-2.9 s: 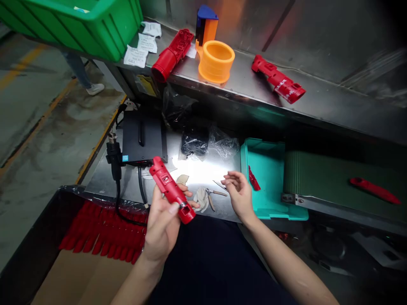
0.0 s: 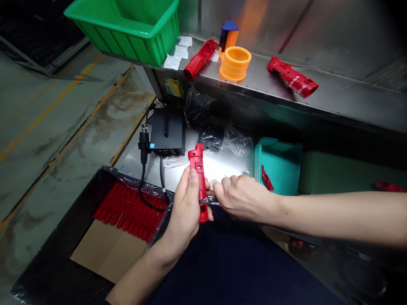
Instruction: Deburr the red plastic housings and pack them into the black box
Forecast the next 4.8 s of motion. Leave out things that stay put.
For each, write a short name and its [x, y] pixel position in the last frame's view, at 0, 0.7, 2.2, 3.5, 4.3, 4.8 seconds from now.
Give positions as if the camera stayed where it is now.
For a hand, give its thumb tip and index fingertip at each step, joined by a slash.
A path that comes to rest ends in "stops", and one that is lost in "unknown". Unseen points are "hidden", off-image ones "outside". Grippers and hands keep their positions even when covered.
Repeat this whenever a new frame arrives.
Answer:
red plastic housing: [199, 183] [199, 179] [198, 182] [200, 177] [212, 209] [212, 210]
metal cutters with wrapped handles: [215, 197] [217, 193] [213, 203] [216, 198] [223, 206] [222, 206]
left hand: [198, 168]/[206, 171] [196, 163]/[207, 170] [200, 173]/[209, 174] [198, 166]/[209, 168] [211, 172]/[229, 195] [216, 174]/[231, 197]
right hand: [225, 192]/[225, 195] [233, 194]/[226, 191] [219, 197]/[223, 197] [229, 193]/[225, 192] [222, 190]/[225, 183] [223, 190]/[228, 186]

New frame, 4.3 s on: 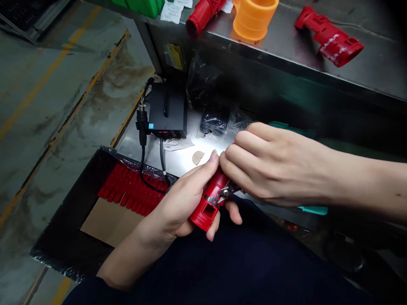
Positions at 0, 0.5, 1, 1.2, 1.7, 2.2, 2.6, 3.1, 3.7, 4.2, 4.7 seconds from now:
red plastic housing: [214, 193] [215, 195] [217, 196] [216, 195] [212, 197] [210, 196] [209, 177] [192, 153] [188, 146] [183, 146] [168, 142]
metal cutters with wrapped handles: [228, 191] [227, 191] [227, 193] [226, 192] [221, 193] [218, 194] [238, 174] [223, 185] [217, 177] [211, 175] [230, 167]
left hand: [215, 153]/[235, 179] [222, 155]/[236, 182] [224, 158]/[235, 185] [223, 159]/[233, 187] [218, 160]/[227, 187] [217, 159]/[232, 186] [200, 150]/[227, 177] [178, 141]/[208, 150] [174, 136]/[204, 142] [171, 137]/[196, 145] [157, 131]/[183, 134]
right hand: [229, 172]/[232, 166] [230, 173]/[235, 170] [229, 174]/[232, 169] [227, 173]/[228, 166] [225, 175]/[226, 170] [222, 174]/[225, 172] [238, 153]/[244, 158] [235, 173]/[236, 185] [226, 163]/[230, 175] [222, 159]/[226, 173] [240, 167]/[233, 168]

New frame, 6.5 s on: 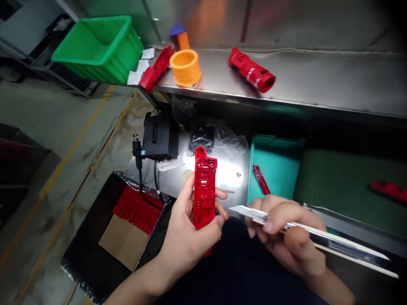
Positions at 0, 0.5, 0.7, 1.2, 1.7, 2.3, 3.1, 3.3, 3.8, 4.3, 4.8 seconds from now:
red plastic housing: [205, 195] [208, 210] [196, 219] [197, 219] [204, 212] [205, 212] [207, 214] [208, 215] [208, 215] [207, 216] [203, 221]
long black and white deburring knife: [312, 237] [287, 282] [266, 295] [264, 303] [273, 287] [275, 286] [277, 293] [279, 296] [278, 299] [278, 304] outside
left hand: [229, 214]/[214, 179] [232, 254]/[228, 216] [222, 281]/[216, 229] [218, 275]/[216, 229] [223, 269]/[223, 222] [225, 262]/[224, 220] [225, 252]/[225, 217] [226, 255]/[229, 214] [227, 260]/[230, 212] [226, 266]/[229, 211] [223, 272]/[223, 226]
right hand: [289, 231]/[262, 227] [234, 245]/[219, 236] [227, 250]/[206, 248] [226, 258]/[204, 249] [233, 248]/[216, 238] [234, 244]/[218, 236] [236, 249]/[217, 244] [239, 253]/[220, 243] [238, 250]/[215, 248] [236, 252]/[212, 249] [236, 260]/[219, 256]

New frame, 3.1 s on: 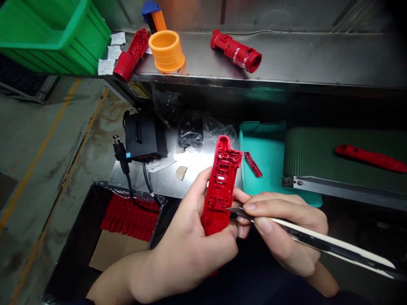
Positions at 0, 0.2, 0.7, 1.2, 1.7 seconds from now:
long black and white deburring knife: [313, 240] [315, 242] [316, 245] [316, 249] [317, 251]
left hand: [246, 225]/[241, 191] [247, 227]/[244, 187] [250, 231]/[244, 185] [251, 237]/[242, 185] [251, 242]/[241, 198]
right hand: [256, 219]/[245, 211] [261, 221]/[249, 210] [259, 219]/[245, 215] [257, 222]/[242, 218] [258, 229]/[250, 223]

